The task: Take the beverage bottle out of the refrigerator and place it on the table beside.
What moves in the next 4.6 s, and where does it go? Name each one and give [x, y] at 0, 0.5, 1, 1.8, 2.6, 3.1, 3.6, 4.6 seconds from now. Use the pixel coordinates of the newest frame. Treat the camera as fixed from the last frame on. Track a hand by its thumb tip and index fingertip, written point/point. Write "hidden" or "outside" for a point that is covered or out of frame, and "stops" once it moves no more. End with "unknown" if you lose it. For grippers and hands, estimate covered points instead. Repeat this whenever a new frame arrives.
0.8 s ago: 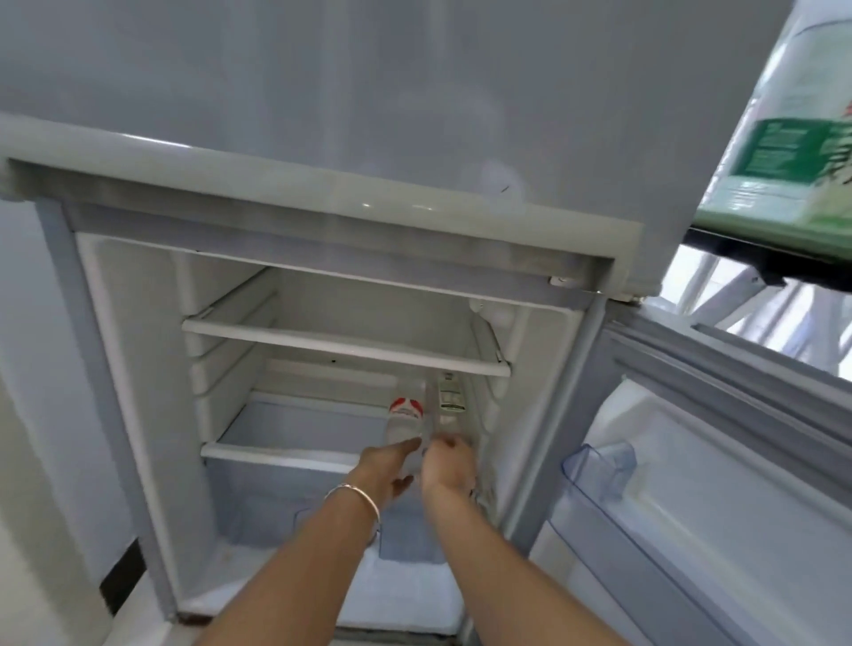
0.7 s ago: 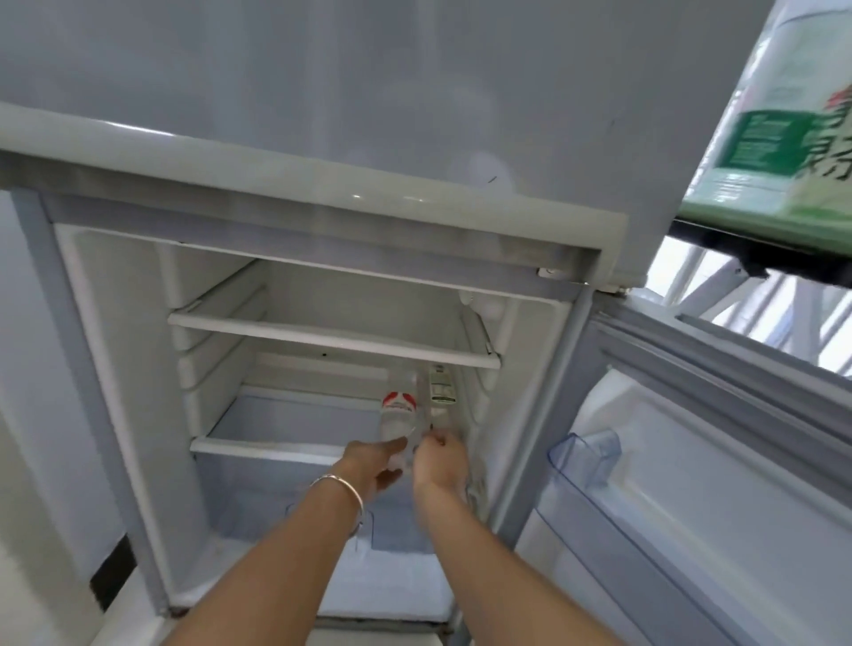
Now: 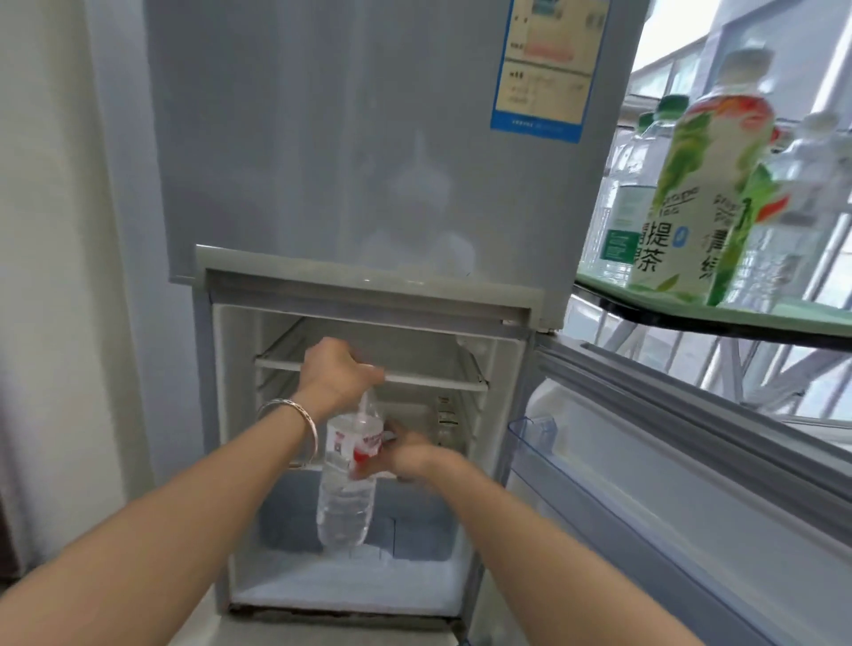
clear water bottle with red and white label: [350, 473] [421, 314] [779, 172] [768, 201] [769, 212] stops
white-capped drink bottle with green neck band: [449, 424] [449, 424] [449, 424] [449, 424] [449, 424] [449, 424] [449, 430] [413, 371]
left hand: [381, 372]/[363, 388] [413, 163]/[413, 198] [810, 225]/[771, 155] [748, 258]/[776, 223] [461, 362]/[451, 373] [436, 454]/[432, 449] [477, 470]/[457, 463] [452, 307]/[447, 274]
right hand: [351, 477]/[374, 430] [418, 314]/[426, 302] [815, 158]/[777, 160] [790, 219]/[770, 214] [479, 349]/[467, 369] [454, 443]/[443, 452] [466, 469]/[457, 470] [380, 372]/[431, 361]

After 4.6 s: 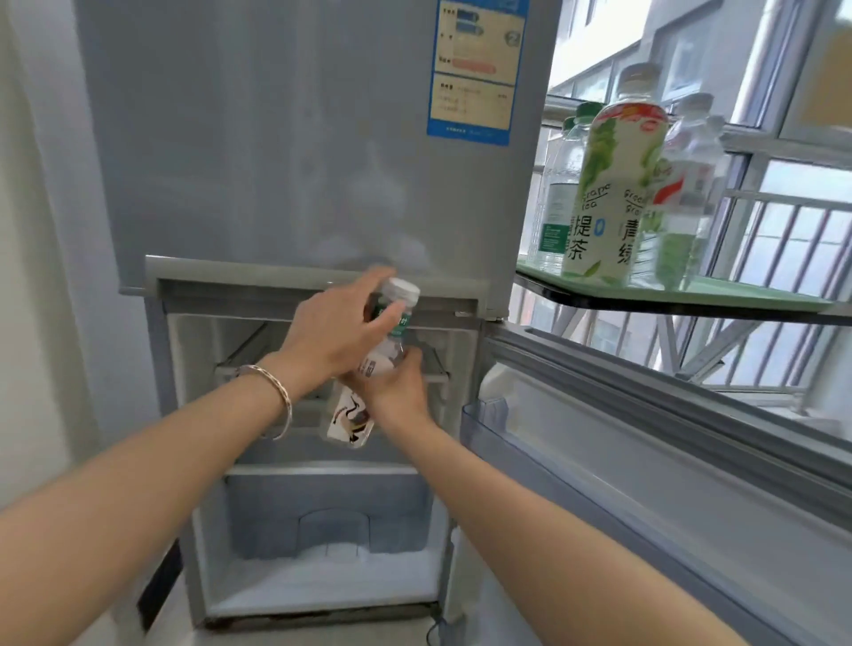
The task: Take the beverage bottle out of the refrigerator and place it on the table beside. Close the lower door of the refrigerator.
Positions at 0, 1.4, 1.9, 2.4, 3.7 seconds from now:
white-capped drink bottle with green neck band: [373, 366] [730, 211] stops
gray lower refrigerator door: [659, 519] [659, 519] [662, 591] [633, 615] [325, 489]
left hand: [401, 302]/[396, 271] [740, 277]/[729, 241] [612, 363]/[610, 343] [572, 369]/[585, 344] [265, 341]/[284, 300]
right hand: [338, 368]/[388, 355] [708, 213]/[741, 211] [618, 358]/[612, 354] [570, 373]/[602, 350] [293, 371]/[328, 311]

